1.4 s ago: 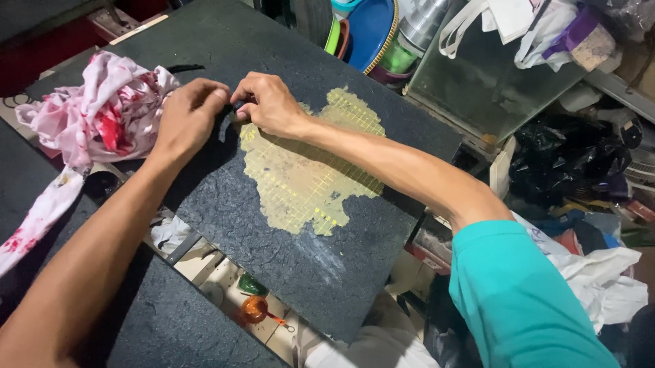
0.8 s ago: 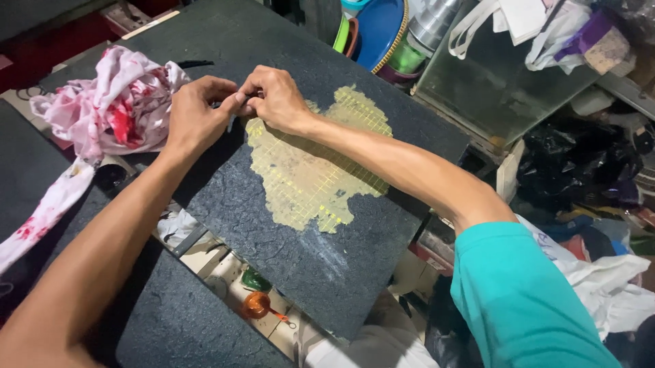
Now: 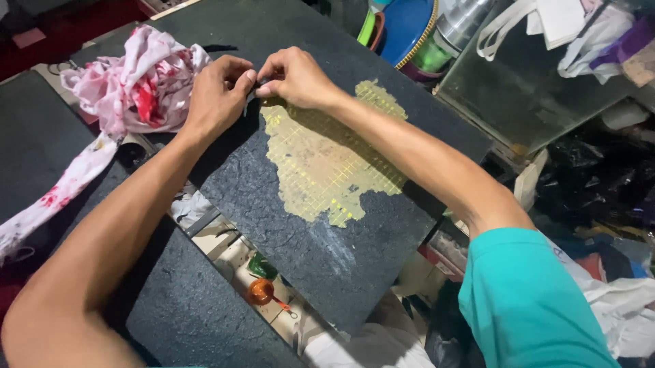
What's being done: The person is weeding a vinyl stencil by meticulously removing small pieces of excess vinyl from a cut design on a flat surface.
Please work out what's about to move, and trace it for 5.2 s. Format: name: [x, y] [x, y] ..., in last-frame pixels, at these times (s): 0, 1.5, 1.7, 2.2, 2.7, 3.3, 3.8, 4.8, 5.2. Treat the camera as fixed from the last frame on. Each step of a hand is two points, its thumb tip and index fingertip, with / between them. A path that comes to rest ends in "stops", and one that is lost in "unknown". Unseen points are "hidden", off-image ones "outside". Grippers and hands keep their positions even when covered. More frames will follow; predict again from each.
dark vinyl scrap wad: [253, 90] [267, 92] [262, 90] [260, 93] [266, 96] [264, 96] [262, 94] [260, 88] [260, 86]
left hand: [251, 73]/[252, 69] [269, 90]/[261, 80] [273, 96]/[255, 78] [245, 61]/[241, 66] [240, 55]/[239, 63] [240, 55]/[240, 63] [240, 56]/[240, 66] [266, 96]/[251, 76] [255, 95]/[251, 79]
right hand: [256, 92]/[260, 84] [272, 106]/[262, 95] [258, 108]/[267, 89] [259, 93]/[258, 94] [265, 100]/[261, 88] [262, 88]/[263, 94] [265, 86]/[261, 90] [258, 74]/[258, 83] [257, 69]/[261, 79]

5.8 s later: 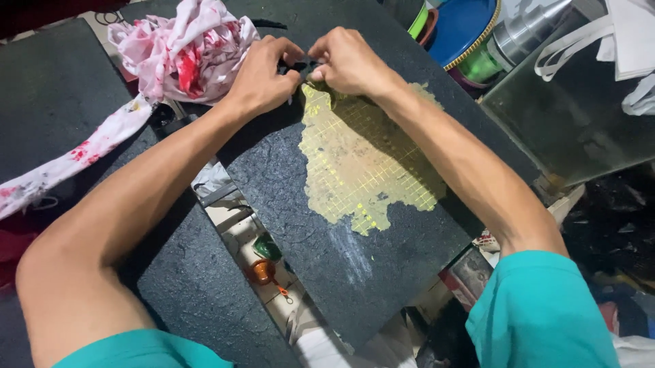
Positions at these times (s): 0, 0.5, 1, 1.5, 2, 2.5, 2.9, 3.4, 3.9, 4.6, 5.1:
dark vinyl scrap wad: [304, 68] [301, 67] [302, 73] [287, 75] stops
left hand: [292, 76]/[301, 57] [286, 75]/[297, 58] [315, 84]/[304, 67] [299, 78]/[299, 75] [299, 77]/[300, 75] [297, 76]/[300, 74] [298, 75]/[301, 73] [301, 74]/[301, 73] [298, 75]/[301, 72] [298, 74]/[301, 72] [307, 84]/[303, 79]
right hand: [310, 76]/[309, 55] [310, 71]/[317, 71] [310, 62]/[318, 64] [322, 48]/[323, 48] [327, 44]/[323, 22] [313, 60]/[318, 42] [308, 70]/[317, 62] [304, 71]/[323, 64] [308, 78]/[316, 72] [314, 64]/[331, 64] [316, 73]/[328, 61]

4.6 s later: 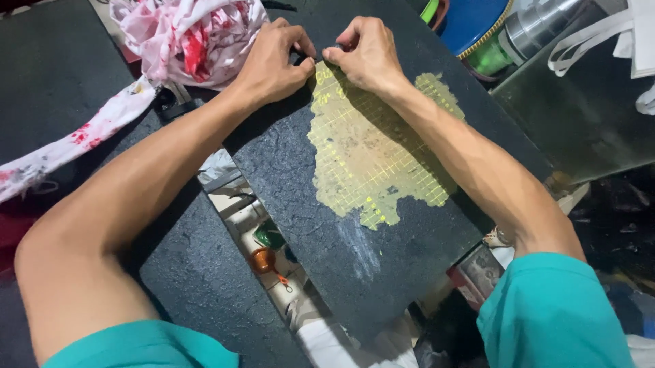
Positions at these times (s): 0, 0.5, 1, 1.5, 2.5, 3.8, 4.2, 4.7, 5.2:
dark vinyl scrap wad: [298, 58] [298, 62] [320, 48] [336, 48] [343, 59] [350, 59] [343, 59] stops
left hand: [309, 59]/[311, 57] [317, 70]/[314, 64] [322, 47]/[324, 36] [344, 63]/[350, 38] [332, 57]/[345, 51] [345, 65]/[357, 50] [347, 68]/[345, 53] [347, 66]/[345, 49] [342, 68]/[347, 41]
right hand: [325, 50]/[343, 50] [327, 59]/[340, 47] [332, 59]/[338, 42] [331, 77]/[344, 48] [360, 36]/[361, 42] [363, 37]/[362, 39] [371, 11]/outside unknown

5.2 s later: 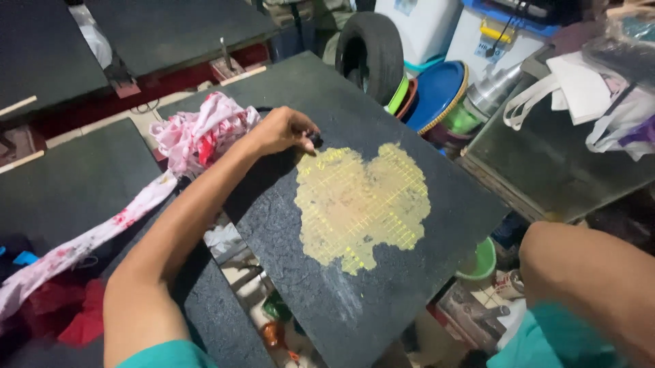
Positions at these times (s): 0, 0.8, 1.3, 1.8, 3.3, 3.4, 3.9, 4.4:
dark vinyl scrap wad: [315, 139] [310, 117] [314, 142] [314, 139] [308, 125] stops
left hand: [316, 148]/[319, 130] [311, 127]/[320, 116] [316, 146]/[319, 137] [316, 142]/[319, 132] [303, 121]/[308, 112] [300, 121]/[305, 113] [300, 123]/[305, 115] [306, 132]/[310, 107]
right hand: [539, 202]/[506, 176] [534, 218]/[521, 233] [606, 172]/[622, 200] [349, 94]/[355, 87] [313, 138]/[318, 141] [313, 141]/[321, 141] [318, 151]/[314, 145] [319, 140]/[324, 144]

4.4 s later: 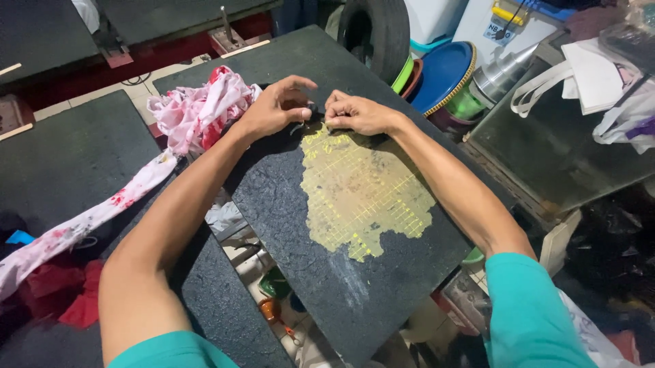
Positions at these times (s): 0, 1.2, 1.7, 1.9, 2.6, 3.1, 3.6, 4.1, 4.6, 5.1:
dark vinyl scrap wad: [311, 108] [327, 106] [317, 91] [320, 94] [318, 89] [314, 89] [317, 92] [325, 97] [327, 114] [316, 122]
left hand: [312, 114]/[316, 88] [324, 119]/[327, 93] [323, 98]/[321, 79] [323, 97]/[327, 79] [332, 99]/[324, 77] [328, 95]/[322, 76] [327, 98]/[328, 79] [328, 105]/[328, 65] [321, 122]/[283, 123] [307, 127]/[295, 130]
right hand: [326, 123]/[331, 128] [337, 101]/[332, 98] [337, 90]/[331, 92] [330, 96]/[329, 89] [344, 91]/[325, 80] [334, 102]/[320, 86] [328, 107]/[324, 87] [335, 97]/[333, 74] [324, 121]/[330, 105] [308, 136]/[305, 116]

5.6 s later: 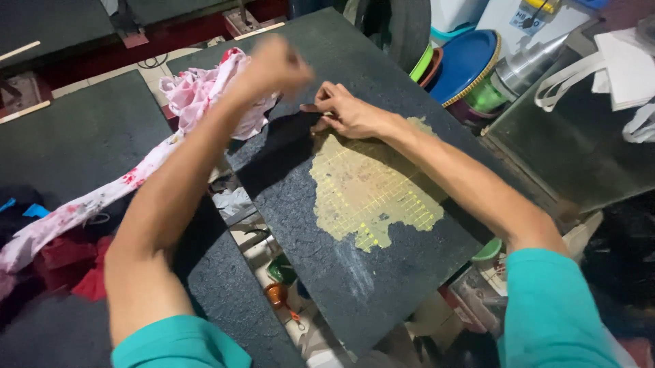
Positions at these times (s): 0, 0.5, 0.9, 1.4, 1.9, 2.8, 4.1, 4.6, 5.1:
dark vinyl scrap wad: [321, 112] [315, 115] [307, 114] [311, 112] [314, 107] [320, 101] hidden hidden hidden
left hand: [305, 81]/[300, 89] [298, 94]/[292, 88] [296, 130]/[296, 114] [306, 129]/[304, 116] [313, 128]/[304, 110] [304, 114]/[310, 90] [302, 133]/[324, 121] [316, 117]/[324, 120] [310, 118]/[315, 127]
right hand: [322, 119]/[311, 115] [316, 117]/[309, 119] [313, 112]/[312, 113] [316, 112]/[312, 109] [308, 110]/[311, 110] [312, 102]/[318, 102] [352, 62]/[348, 63] [354, 63]/[351, 77] [356, 66]/[352, 77]

